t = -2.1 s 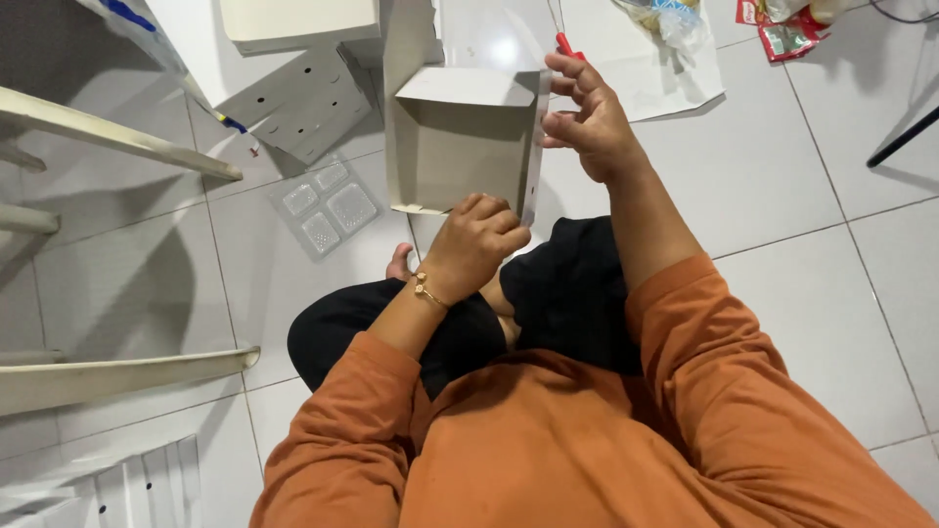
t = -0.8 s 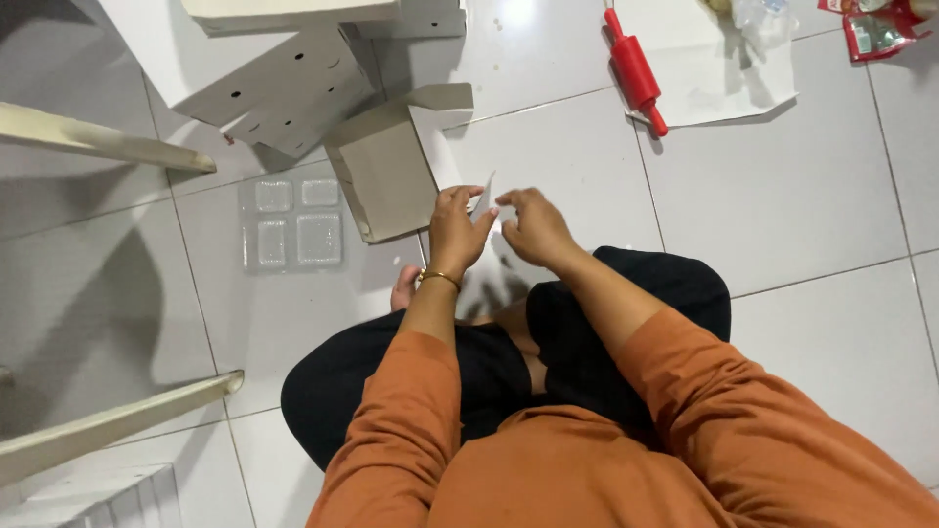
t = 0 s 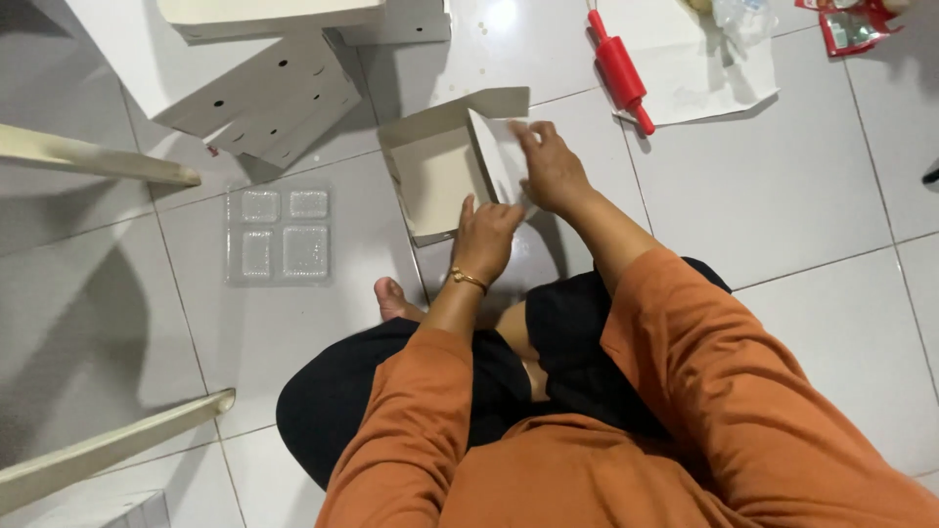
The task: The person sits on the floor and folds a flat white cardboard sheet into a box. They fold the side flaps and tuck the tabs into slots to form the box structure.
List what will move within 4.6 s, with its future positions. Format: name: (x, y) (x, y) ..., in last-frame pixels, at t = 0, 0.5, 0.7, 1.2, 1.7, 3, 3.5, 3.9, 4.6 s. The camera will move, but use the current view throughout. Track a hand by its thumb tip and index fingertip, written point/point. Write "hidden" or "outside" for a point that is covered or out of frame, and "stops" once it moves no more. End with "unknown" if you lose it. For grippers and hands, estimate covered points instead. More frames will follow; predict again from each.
white cardboard box: (455, 164) (536, 131) (528, 133) (505, 134) (506, 125) (499, 144) (473, 148) (477, 146) (468, 135)
left hand: (510, 223)/(518, 223) (506, 214)/(503, 208) (486, 197)/(485, 193) (444, 167)/(437, 173) (469, 178)/(461, 176) (463, 198)/(461, 192) (507, 233)/(511, 207) (502, 231)/(498, 227) (484, 204)/(487, 205)
right hand: (529, 184)/(514, 125) (529, 185)/(532, 181) (522, 173)/(526, 172) (504, 167)/(504, 166) (498, 177)/(503, 187) (477, 189)/(478, 173) (529, 251)/(518, 207) (526, 237)/(527, 219) (533, 159)/(542, 162)

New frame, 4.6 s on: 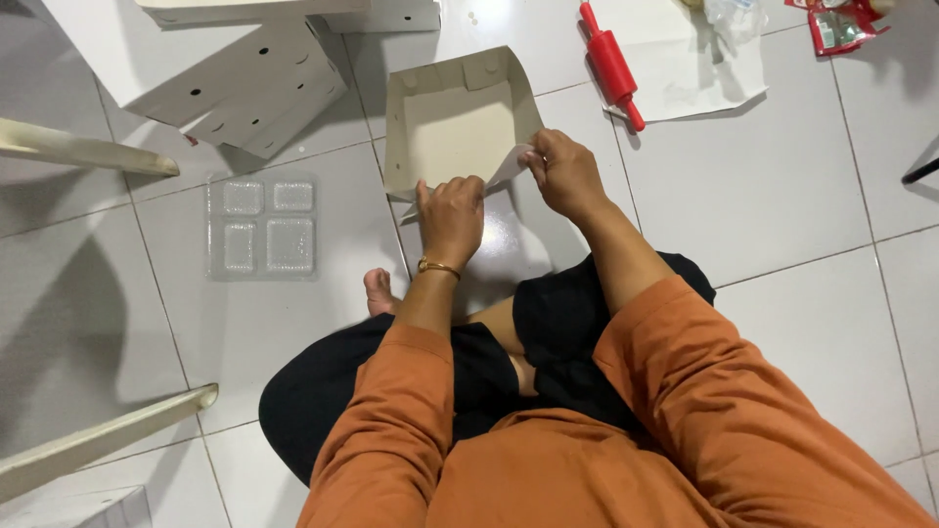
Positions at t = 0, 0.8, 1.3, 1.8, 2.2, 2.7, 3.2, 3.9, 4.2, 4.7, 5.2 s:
white cardboard box: (461, 129) (492, 152) (538, 85) (458, 152) (467, 154) (444, 136) (432, 128) (439, 128) (431, 125) (432, 123) (437, 119)
left hand: (476, 199)/(479, 201) (489, 199)/(496, 194) (508, 217)/(495, 162) (468, 160)/(468, 140) (455, 162)/(451, 158) (452, 144)/(458, 155) (451, 152)/(450, 156) (450, 158)/(454, 156) (438, 167)/(443, 170) (435, 168)/(438, 166) (455, 168)/(461, 165)
right hand: (526, 154)/(536, 158) (555, 119)/(560, 121) (502, 207)/(505, 193) (479, 249)/(529, 181) (521, 161)/(523, 173) (501, 126)/(502, 133) (485, 143)/(490, 147) (494, 149)/(494, 151) (482, 160)/(481, 159) (479, 167)/(477, 164) (480, 162)/(500, 153)

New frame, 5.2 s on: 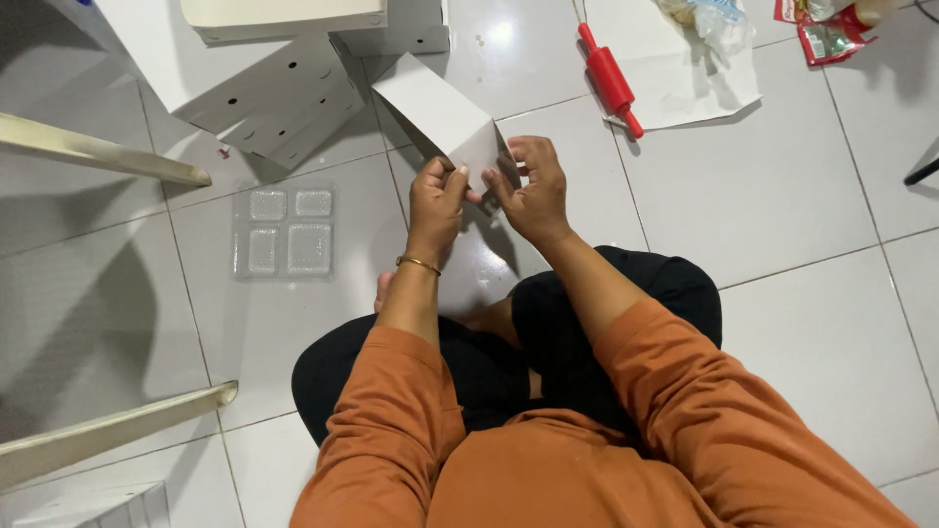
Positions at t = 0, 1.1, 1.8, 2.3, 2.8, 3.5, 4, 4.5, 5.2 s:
white cardboard box: (446, 129) (431, 132) (434, 133) (438, 132) (433, 133) (432, 132) (436, 132) (430, 135) (425, 133)
right hand: (486, 166)/(504, 158) (479, 181)/(484, 161) (497, 168)/(506, 140) (485, 175)/(489, 154) (480, 183)/(481, 162) (478, 183)/(481, 168) (483, 182)/(471, 166) (475, 187)/(478, 167) (471, 182)/(467, 169)

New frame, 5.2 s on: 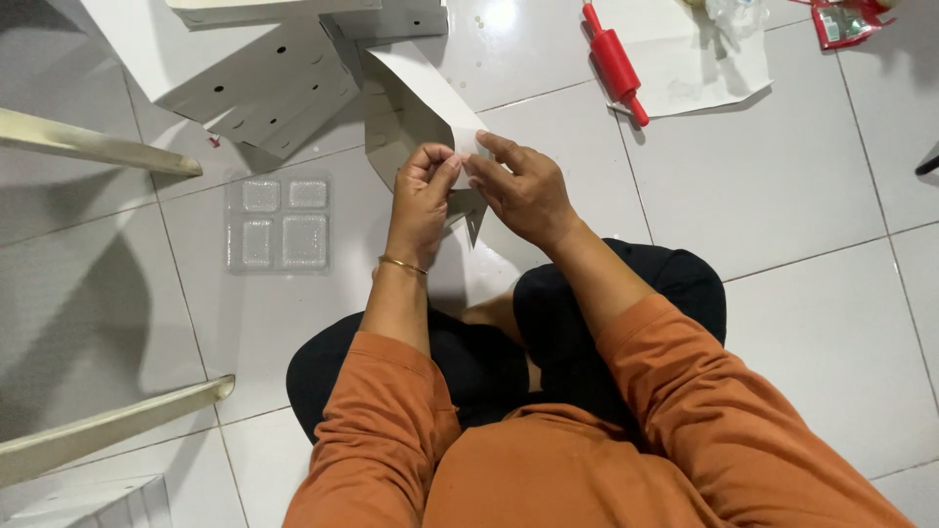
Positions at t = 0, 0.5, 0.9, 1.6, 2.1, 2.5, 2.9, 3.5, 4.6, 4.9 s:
left hand: (459, 155)/(457, 155) (460, 158)/(459, 161) (457, 158)/(457, 160) (456, 157)/(455, 157) (445, 162)/(446, 145) (444, 168)/(448, 166) (482, 177)/(476, 177) (480, 173)/(475, 167) stops
right hand: (470, 175)/(467, 161) (471, 173)/(465, 161) (469, 179)/(461, 164) (470, 187)/(467, 156) (494, 179)/(502, 165) (499, 178)/(511, 136) (494, 169)/(512, 134) (494, 164)/(517, 132) stops

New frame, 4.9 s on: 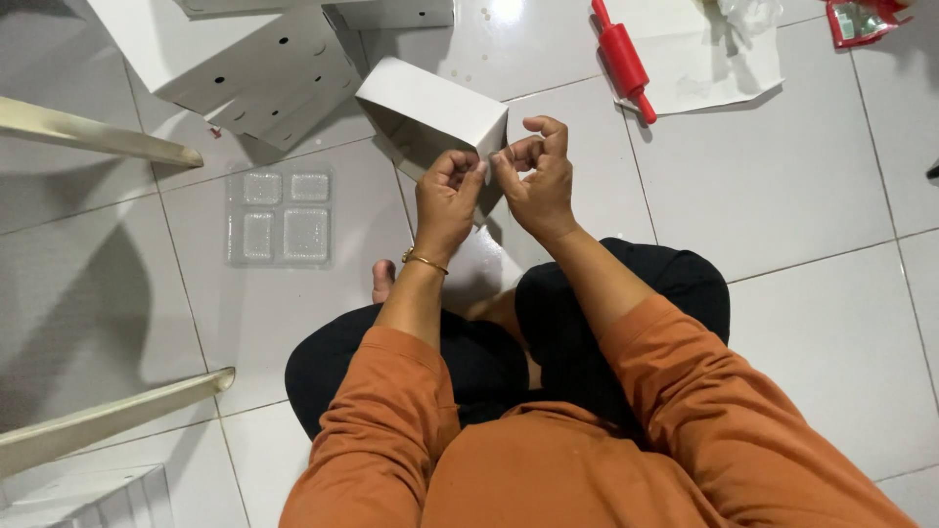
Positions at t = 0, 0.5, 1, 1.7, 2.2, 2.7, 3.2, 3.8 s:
white cardboard box: (433, 126) (436, 126) (432, 136) (423, 140) stops
right hand: (497, 154)/(525, 123) (497, 155)/(523, 121) (494, 158)/(520, 123) (499, 164)/(514, 127) (499, 166)/(512, 128) (498, 166)/(508, 132) (485, 168)/(504, 140) (492, 162)/(507, 121)

